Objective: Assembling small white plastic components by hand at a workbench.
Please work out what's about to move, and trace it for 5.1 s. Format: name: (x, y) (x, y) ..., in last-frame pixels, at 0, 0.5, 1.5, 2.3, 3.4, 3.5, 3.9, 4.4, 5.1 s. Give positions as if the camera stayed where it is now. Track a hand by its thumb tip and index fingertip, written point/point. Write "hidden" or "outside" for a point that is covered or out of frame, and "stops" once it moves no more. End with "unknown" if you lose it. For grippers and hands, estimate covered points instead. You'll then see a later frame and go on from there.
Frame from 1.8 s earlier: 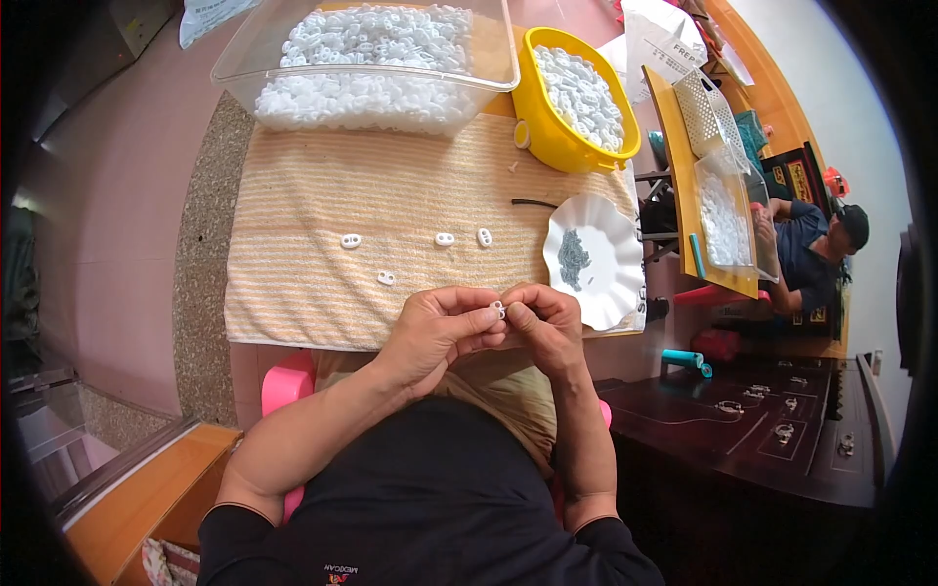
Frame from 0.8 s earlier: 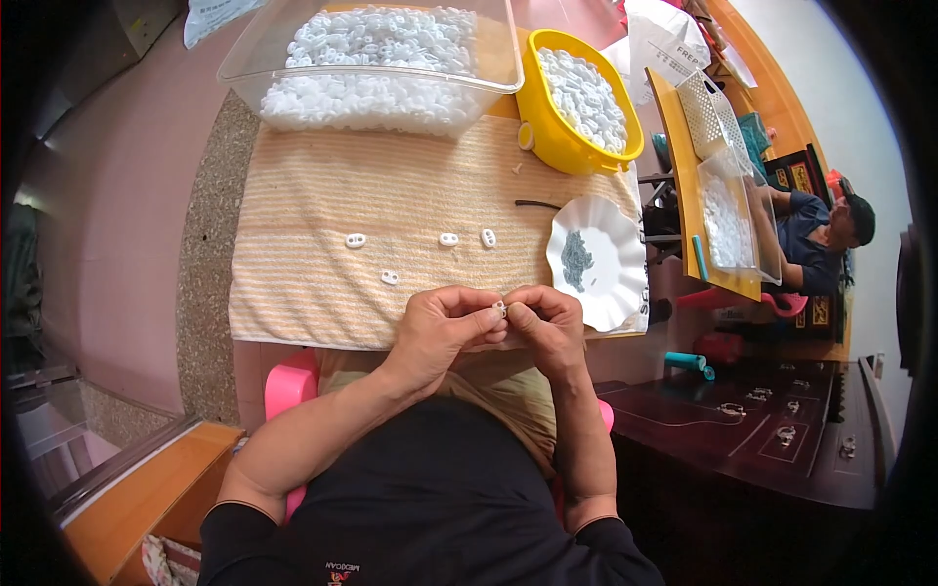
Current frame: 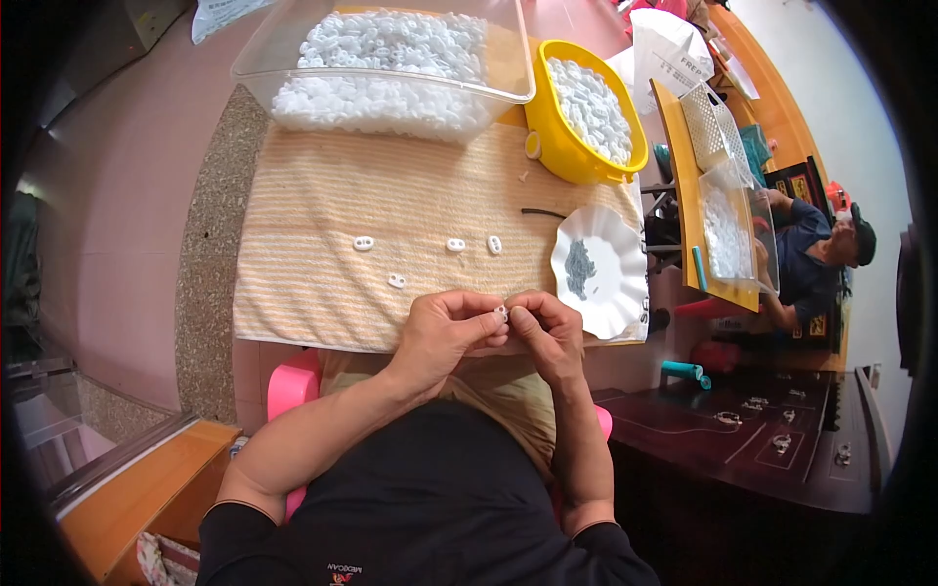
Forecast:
small white plastic cord-lock insert: (501, 312) (499, 312) hidden (488, 289) (485, 295) stops
white oval two-hole cord-lock shell: (494, 245) (494, 245) hidden (494, 257) (505, 289) (505, 289) (503, 291) stops
right hand: (515, 309)/(509, 309) (510, 308)/(508, 306) (495, 255)/(498, 246) (503, 277)/(494, 248) (507, 301)/(502, 274) (507, 301)/(500, 275) (505, 303)/(498, 276) (503, 305)/(496, 278) (502, 311)/(496, 284)

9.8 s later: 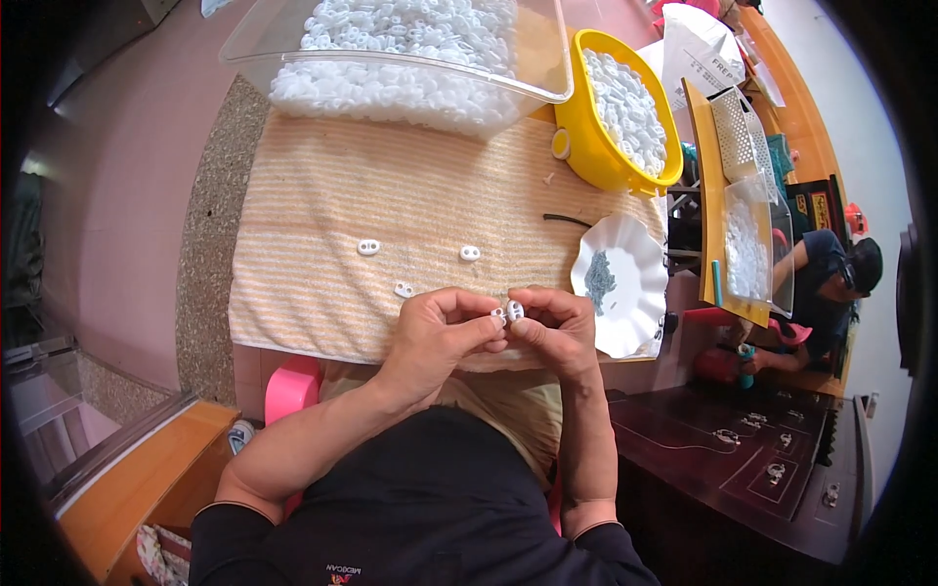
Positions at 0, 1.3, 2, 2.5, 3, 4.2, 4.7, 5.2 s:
white oval two-hole cord-lock shell: (514, 311) (514, 319) (531, 307) (528, 307) (538, 303) (519, 315) stops
right hand: (514, 321)/(510, 294) (512, 335)/(511, 307) (534, 312)/(521, 287) (533, 316)/(518, 289) (550, 308)/(531, 283) (516, 324)/(514, 297) stops

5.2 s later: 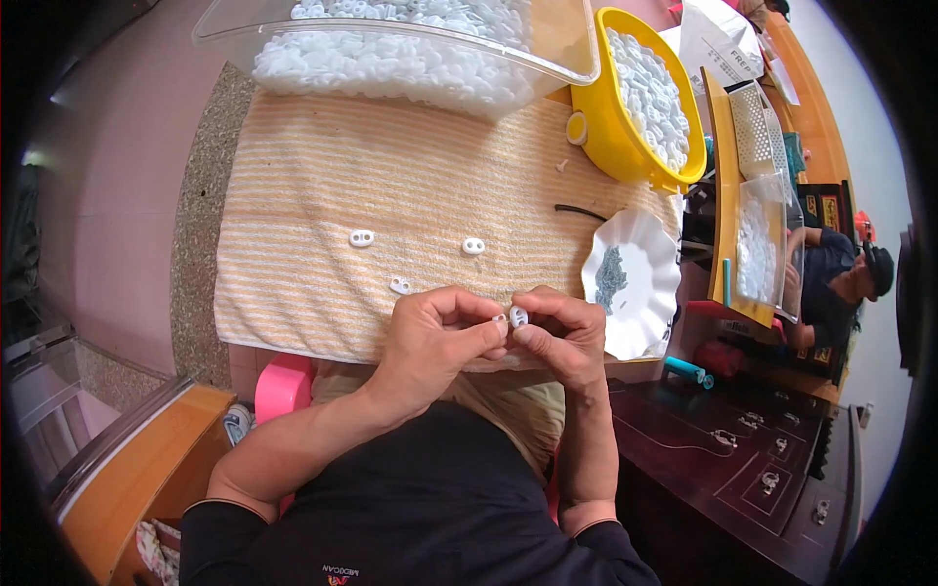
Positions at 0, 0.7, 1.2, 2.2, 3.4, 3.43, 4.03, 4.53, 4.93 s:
small white plastic cord-lock insert: (498, 321) (504, 317) (507, 315) (511, 322) (518, 333) (518, 332) (522, 333) hidden hidden
white oval two-hole cord-lock shell: (517, 316) (515, 317) (517, 317) (521, 324) (524, 335) (525, 335) (530, 335) (526, 343) (533, 339)
left hand: (500, 324)/(501, 317) (503, 321)/(506, 311) (501, 320)/(508, 307) (505, 321)/(503, 318) (512, 334)/(511, 336) (512, 334)/(510, 335) (510, 330)/(518, 330) (512, 338)/(516, 339) (514, 336)/(518, 340)
right hand: (516, 328)/(514, 297) (510, 334)/(512, 300) (514, 334)/(515, 300) (516, 340)/(516, 304) (510, 356)/(516, 313) (509, 355)/(517, 311) (514, 351)/(530, 311) (512, 356)/(517, 322) (519, 346)/(529, 335)

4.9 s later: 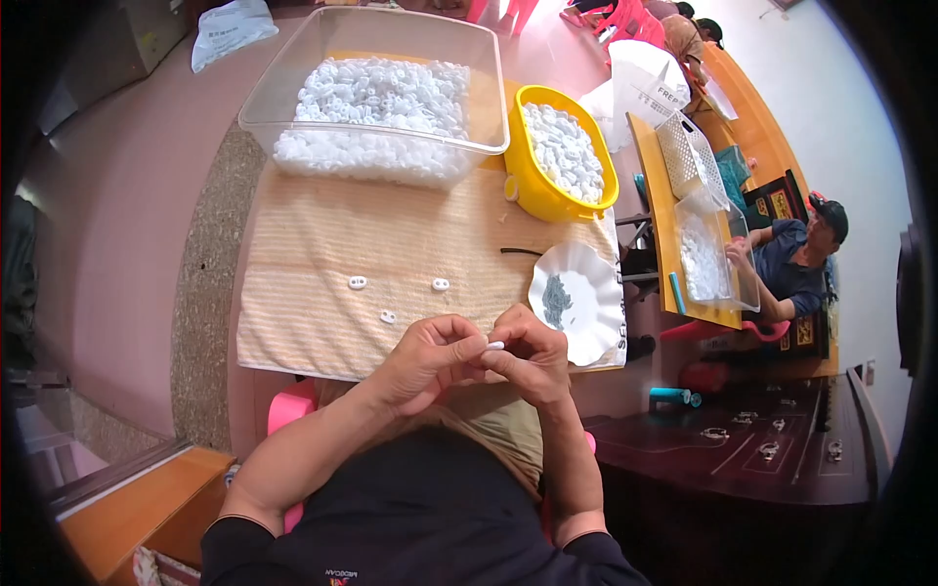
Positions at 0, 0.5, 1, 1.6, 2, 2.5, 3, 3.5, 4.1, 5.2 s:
small white plastic cord-lock insert: (387, 316) (387, 316) (387, 316) hidden hidden hidden (455, 308) (435, 286) (448, 301) (462, 316)
left hand: (476, 337)/(480, 342) (487, 339)/(489, 342) (507, 364)/(503, 368) (518, 465)/(516, 459) (515, 389)/(509, 390) (501, 362)/(501, 357) (444, 304)/(447, 295) (423, 289)/(424, 278) (437, 299)/(441, 290) (455, 314)/(458, 307)
right hand: (484, 354)/(490, 342) (603, 181)/(612, 166) (449, 293)/(446, 275) (400, 322)/(399, 315) (489, 311)/(490, 306) (515, 356)/(517, 354) (486, 320)/(488, 312) (456, 297)/(456, 286) (472, 306)/(469, 297) (472, 313)/(467, 307)

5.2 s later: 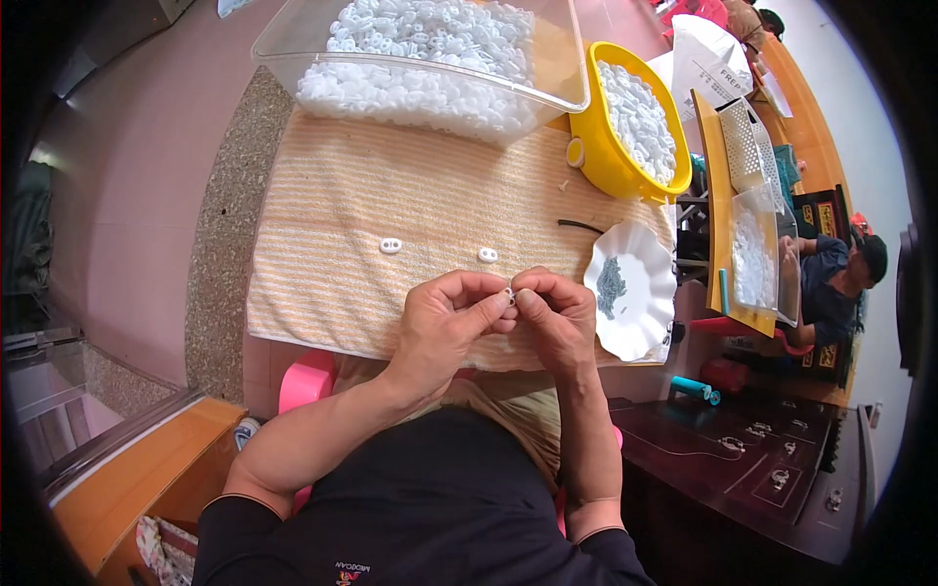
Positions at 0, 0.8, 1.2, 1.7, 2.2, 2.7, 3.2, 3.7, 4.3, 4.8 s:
small white plastic cord-lock insert: (509, 296) (507, 297) (506, 295) (507, 295) (493, 280) (480, 264) (479, 264) (480, 268) (484, 274) (491, 280)
white oval two-hole cord-lock shell: (488, 255) (488, 255) (488, 255) (488, 255) (488, 255) (497, 274) (507, 294) (514, 270) (521, 269) (521, 277)
left hand: (503, 296)/(507, 287) (505, 299)/(505, 290) (502, 296)/(507, 289) (502, 298)/(505, 288) (485, 278)/(489, 271) (468, 263)/(468, 254) (468, 264)/(469, 255) (470, 267)/(470, 258) (476, 275)/(476, 266) (484, 281)/(483, 272)
right hand: (521, 295)/(516, 286) (520, 297)/(512, 294) (516, 295)/(510, 289) (520, 297)/(515, 289) (522, 273)/(517, 263) (498, 268)/(499, 255) (515, 273)/(510, 253) (520, 271)/(519, 254) (520, 280)/(518, 254) (520, 288)/(518, 262)

